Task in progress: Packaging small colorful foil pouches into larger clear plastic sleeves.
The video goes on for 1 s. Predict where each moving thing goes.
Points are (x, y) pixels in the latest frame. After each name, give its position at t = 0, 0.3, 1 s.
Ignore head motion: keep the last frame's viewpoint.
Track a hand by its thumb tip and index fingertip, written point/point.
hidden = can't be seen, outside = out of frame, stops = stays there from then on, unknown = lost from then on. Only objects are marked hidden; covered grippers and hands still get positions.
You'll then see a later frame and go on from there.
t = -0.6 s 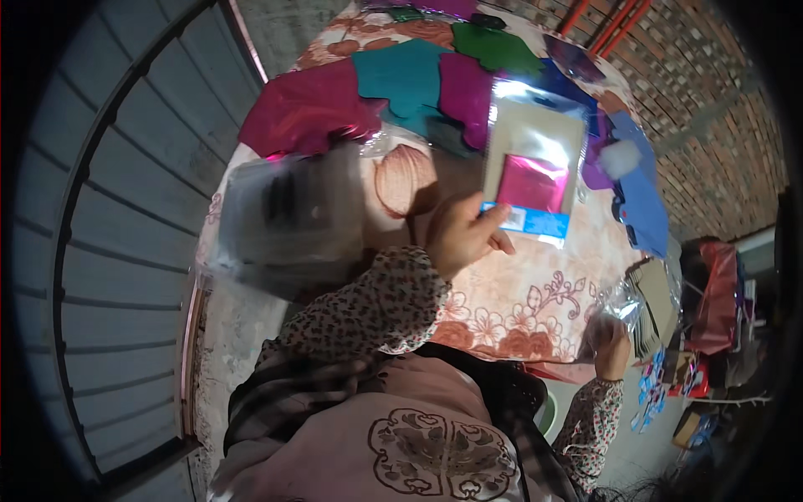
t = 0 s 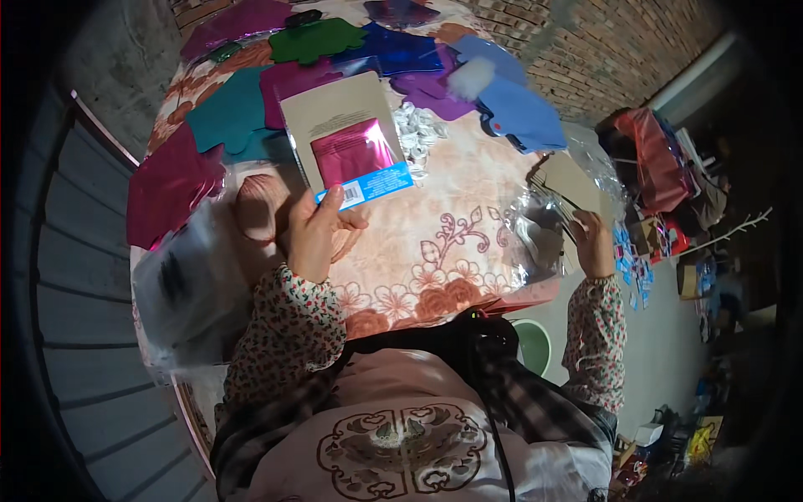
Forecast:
right hand: (570, 224)/(575, 212) (540, 207)/(543, 181) (522, 202)/(528, 183)

